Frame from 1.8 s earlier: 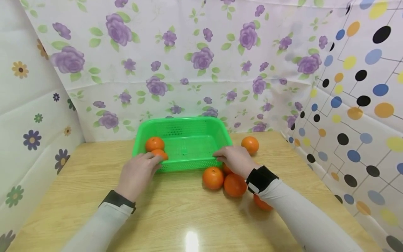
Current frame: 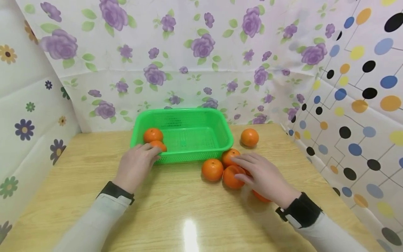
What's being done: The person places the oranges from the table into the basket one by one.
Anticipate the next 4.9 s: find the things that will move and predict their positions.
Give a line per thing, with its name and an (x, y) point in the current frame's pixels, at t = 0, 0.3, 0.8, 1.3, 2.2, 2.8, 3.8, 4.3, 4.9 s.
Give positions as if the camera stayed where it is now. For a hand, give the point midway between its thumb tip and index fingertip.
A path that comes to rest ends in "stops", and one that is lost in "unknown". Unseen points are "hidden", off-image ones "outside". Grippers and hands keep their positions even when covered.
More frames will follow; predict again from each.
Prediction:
orange: (262, 192) (262, 192) (262, 192) (262, 192) (265, 190) (265, 190) (251, 177) (227, 160) (214, 151)
right hand: (230, 167) (239, 175) (246, 183) (249, 185) (255, 188) (255, 188) (242, 177) (220, 162) (206, 151)

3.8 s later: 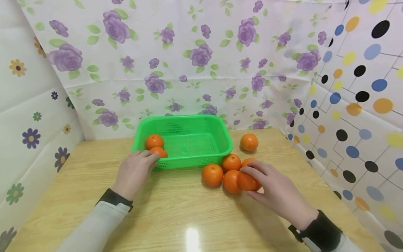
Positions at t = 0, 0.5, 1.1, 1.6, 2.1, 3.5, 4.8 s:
orange: (249, 180) (225, 164) (213, 154) (201, 148) (193, 142) (183, 148) (179, 154)
right hand: (241, 180) (219, 165) (205, 155) (194, 148) (187, 141) (176, 147) (173, 149)

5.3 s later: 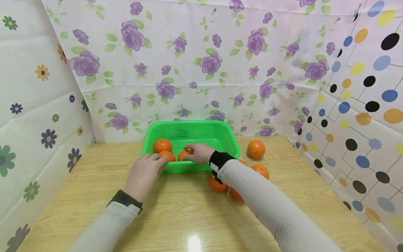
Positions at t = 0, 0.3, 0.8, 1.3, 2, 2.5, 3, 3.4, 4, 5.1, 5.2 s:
right hand: (181, 153) (182, 152) (184, 144) (201, 137) (226, 143) (239, 141) (247, 143) (249, 143) (249, 144) (246, 149) (246, 149)

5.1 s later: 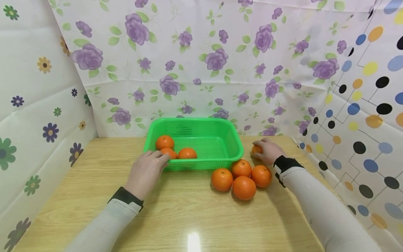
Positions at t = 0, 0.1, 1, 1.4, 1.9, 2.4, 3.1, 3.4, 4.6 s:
orange: (259, 150) (259, 150) (260, 151) (261, 151) (259, 145) (255, 141) (249, 137) (244, 135) (219, 144)
right hand: (250, 148) (250, 149) (252, 150) (253, 149) (251, 143) (247, 139) (241, 136) (236, 134) (212, 143)

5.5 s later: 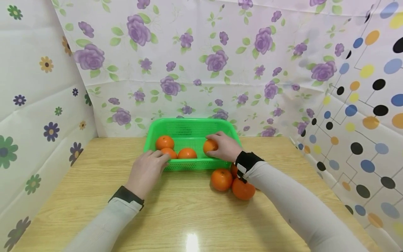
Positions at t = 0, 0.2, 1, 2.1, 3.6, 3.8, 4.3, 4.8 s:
orange: (212, 147) (211, 148) (208, 152) stops
right hand: (205, 145) (204, 145) (202, 149) (200, 151) (204, 146) (207, 145) (215, 149) (224, 152)

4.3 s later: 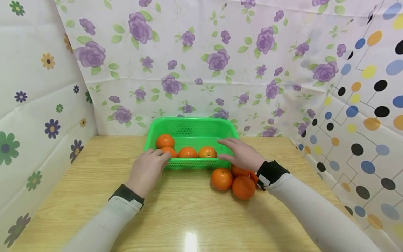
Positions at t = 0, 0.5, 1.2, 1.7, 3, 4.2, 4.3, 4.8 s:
right hand: (216, 148) (224, 151) (236, 161) (244, 166) (251, 174) stops

